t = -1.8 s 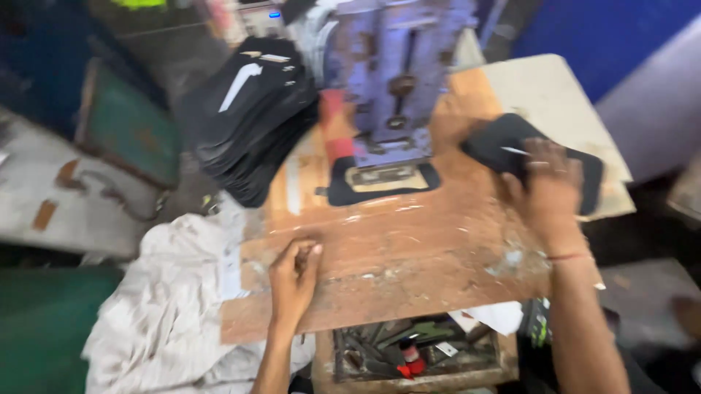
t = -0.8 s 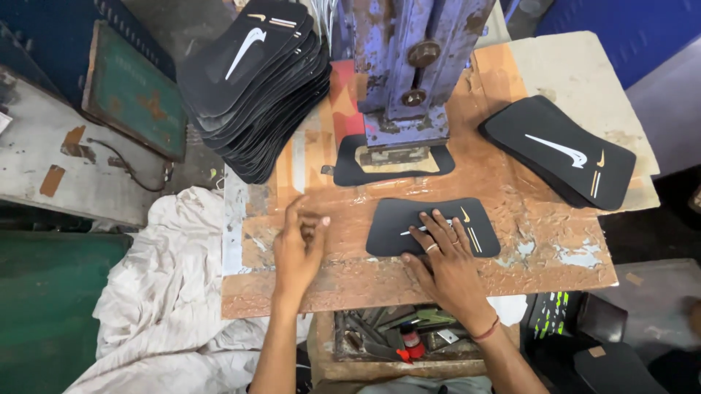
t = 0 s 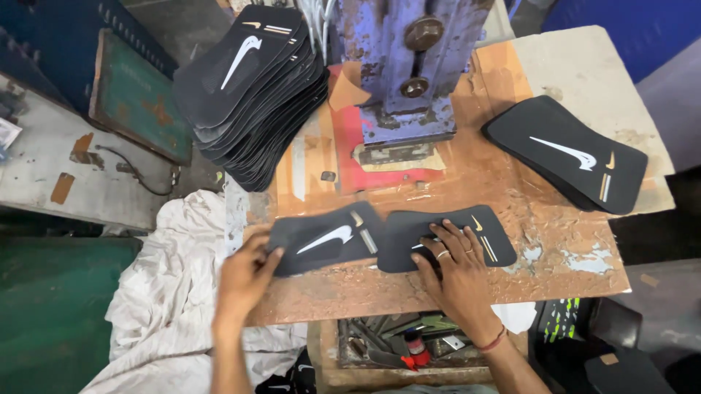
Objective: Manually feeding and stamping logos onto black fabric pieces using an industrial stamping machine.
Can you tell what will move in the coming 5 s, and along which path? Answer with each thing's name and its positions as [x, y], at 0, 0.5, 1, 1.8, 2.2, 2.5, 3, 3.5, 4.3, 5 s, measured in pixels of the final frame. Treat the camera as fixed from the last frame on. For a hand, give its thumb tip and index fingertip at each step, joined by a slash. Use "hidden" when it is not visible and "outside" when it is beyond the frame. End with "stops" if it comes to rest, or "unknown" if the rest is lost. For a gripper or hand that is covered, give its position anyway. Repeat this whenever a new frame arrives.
black fabric piece with white logo: [324, 238] [314, 237] [314, 237] [314, 237] [314, 237] [314, 237] [273, 253] [227, 49] [271, 61] [258, 69]
black fabric piece with white logo: [447, 239] [447, 236] [447, 236] [426, 201] [394, 164] stops
black fabric piece with white logo: [567, 152] [567, 152] [567, 152] [567, 152] [567, 152] [567, 152] [567, 152] [567, 152] [486, 221] [465, 233]
left hand: [285, 243]/[277, 226] [326, 182]/[325, 169] [326, 182]/[325, 169] [328, 189]/[325, 158] [325, 194]/[338, 172] [327, 195]/[339, 176] [242, 266]/[231, 263] [192, 61]/[157, 24] [287, 120]/[266, 37] [342, 243]/[336, 226]
right hand: [418, 258]/[424, 239] [321, 216]/[341, 170] [319, 223]/[336, 176] [384, 261]/[392, 211] [361, 223]/[364, 180] [352, 222]/[363, 184] [407, 276]/[409, 238] [409, 275]/[410, 239] [497, 240]/[486, 214] [458, 242]/[470, 220]

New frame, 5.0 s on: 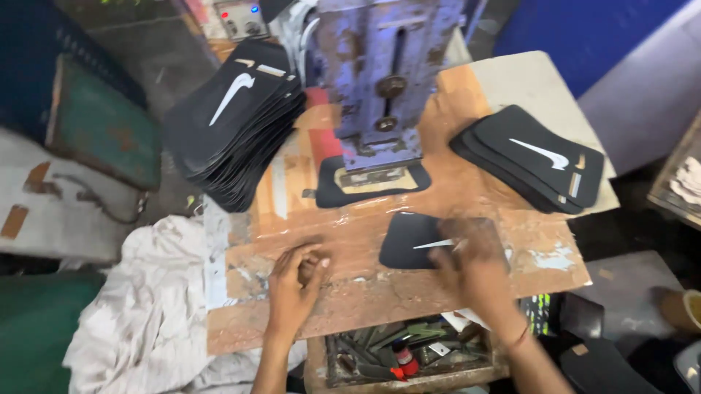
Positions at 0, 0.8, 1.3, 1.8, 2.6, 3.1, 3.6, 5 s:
black fabric piece with white logo: [372, 181] [355, 201] [275, 265] [277, 261] [221, 94] [230, 100] stops
black fabric piece with white logo: [440, 242] [406, 241] [366, 173] [367, 177] [367, 177] [367, 177] [367, 177] [277, 303]
black fabric piece with white logo: [540, 154] [540, 154] [540, 154] [540, 154] [540, 154] [521, 166] [404, 244] [379, 212]
left hand: [323, 263]/[316, 246] [312, 208]/[307, 196] [307, 209]/[312, 182] [273, 250]/[231, 215] [188, 103]/[144, 70] [313, 257]/[309, 245] [312, 258]/[306, 245] [233, 315]/[235, 303]
right hand: [435, 252]/[443, 230] [369, 307]/[376, 257] [334, 236]/[337, 192] [374, 276]/[370, 234] [386, 283]/[386, 249] [494, 175]/[517, 141] [387, 277]/[384, 251] [352, 277]/[354, 228]

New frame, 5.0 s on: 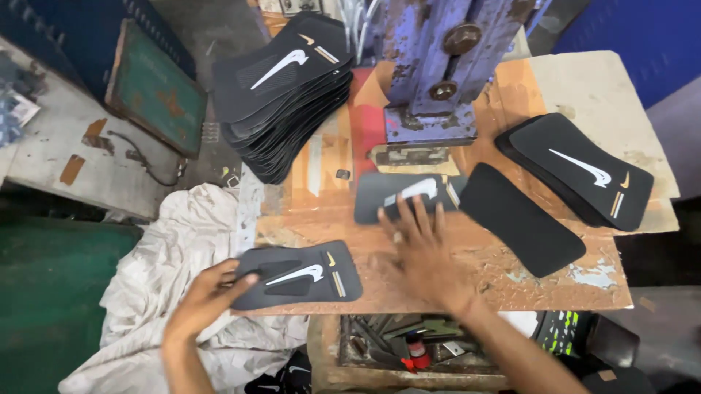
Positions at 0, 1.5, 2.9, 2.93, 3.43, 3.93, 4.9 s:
black fabric piece with white logo: [296, 275] [315, 254] [276, 59] stops
black fabric piece with white logo: [411, 197] [404, 160] [404, 160] [404, 160] [404, 160] [377, 193] [316, 242]
black fabric piece with white logo: [521, 219] [530, 225] [455, 231] [456, 231] [455, 229] [455, 234] [459, 244]
left hand: [253, 280]/[255, 269] [280, 255]/[285, 249] [323, 222]/[321, 202] [327, 225]/[324, 205] [330, 203]/[313, 175] [327, 198]/[322, 183] [294, 317]/[279, 301]
right hand: [375, 260]/[383, 211] [528, 250]/[563, 246] [430, 258]/[445, 246] [430, 257]/[445, 246] [430, 258]/[445, 245] [433, 261]/[446, 247] [642, 247]/[623, 244]

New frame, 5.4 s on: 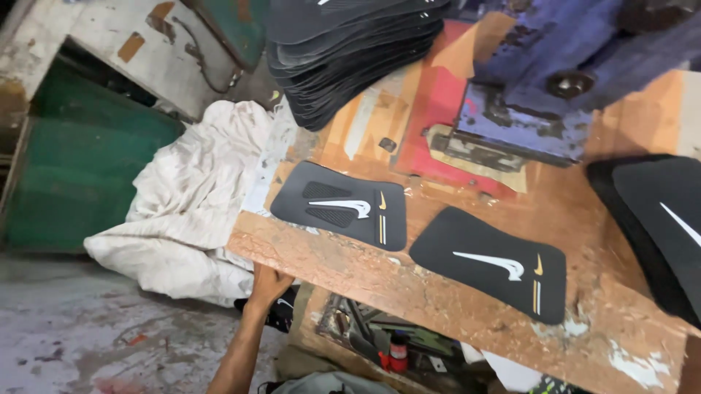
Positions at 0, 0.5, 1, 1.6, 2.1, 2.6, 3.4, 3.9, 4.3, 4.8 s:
black fabric piece with white logo: [340, 206] [340, 206] [340, 206] [351, 196] [349, 197] [343, 204] outside outside stops
black fabric piece with white logo: [490, 264] [490, 264] [490, 264] [483, 195] [480, 154] stops
black fabric piece with white logo: [666, 230] [666, 230] [666, 230] [666, 230] [666, 230] [666, 230] [666, 230] [659, 230] [498, 252] [491, 251]
left hand: [295, 269]/[289, 250] [293, 272]/[289, 253] [281, 261]/[276, 241] [357, 232]/[358, 195] [358, 232]/[354, 195] [316, 210]/[310, 173] outside [373, 216]/[374, 198] [372, 216]/[374, 196] [368, 203]/[366, 180]

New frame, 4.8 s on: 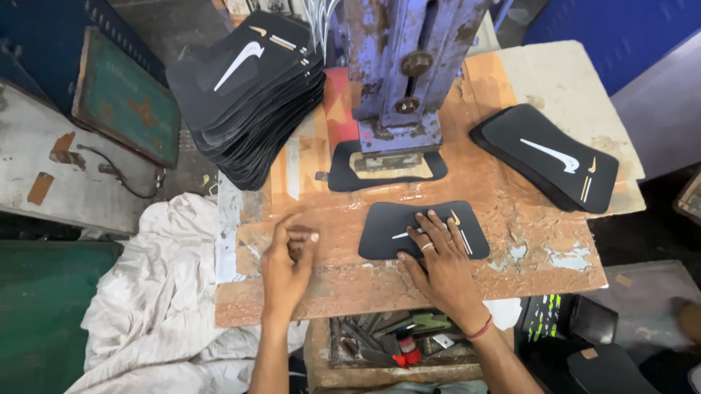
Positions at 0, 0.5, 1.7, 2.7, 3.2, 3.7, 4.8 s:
black fabric piece with white logo: [387, 165] [392, 158] [299, 252] [299, 255] [300, 254] [230, 175] [211, 123]
black fabric piece with white logo: [423, 231] [423, 229] [374, 167] [380, 168] stops
left hand: [313, 238]/[302, 219] [344, 166]/[341, 161] [264, 263]/[269, 264] [240, 253]/[262, 252] [253, 258]/[265, 256] [189, 213]/[190, 199] [213, 135]/[190, 121]
right hand: [402, 258]/[411, 231] [392, 267]/[401, 234] [351, 231]/[351, 192] [407, 283]/[404, 262] [417, 284]/[416, 273] [434, 281]/[433, 275] [427, 260]/[423, 256]

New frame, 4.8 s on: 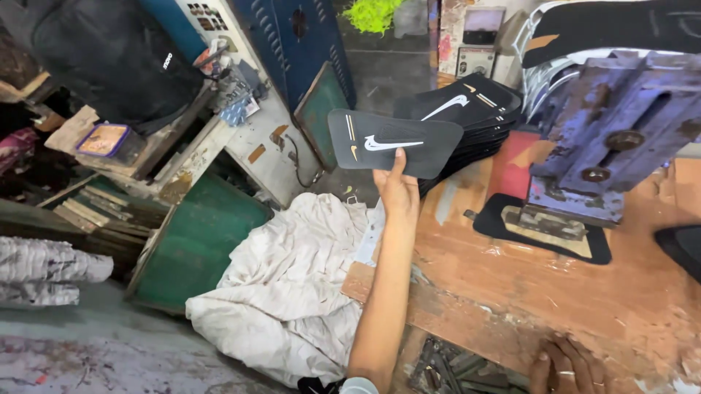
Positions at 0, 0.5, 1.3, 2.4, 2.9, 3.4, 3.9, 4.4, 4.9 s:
black fabric piece with white logo: [394, 143] [391, 146] [387, 152] [440, 117] stops
left hand: [400, 151]/[386, 136] [394, 153]/[385, 143] [394, 160]/[381, 148] [465, 148]/[460, 121] [485, 244]/[488, 220] [485, 245]/[486, 206] [486, 245]/[486, 210] [485, 245]/[486, 220] [484, 244]/[486, 204]
right hand: [550, 352]/[546, 345] [553, 349]/[550, 340] [558, 350]/[556, 343] [562, 353]/[563, 344] [590, 272]/[598, 267] [591, 274]/[596, 275] [592, 273]/[596, 269] stops

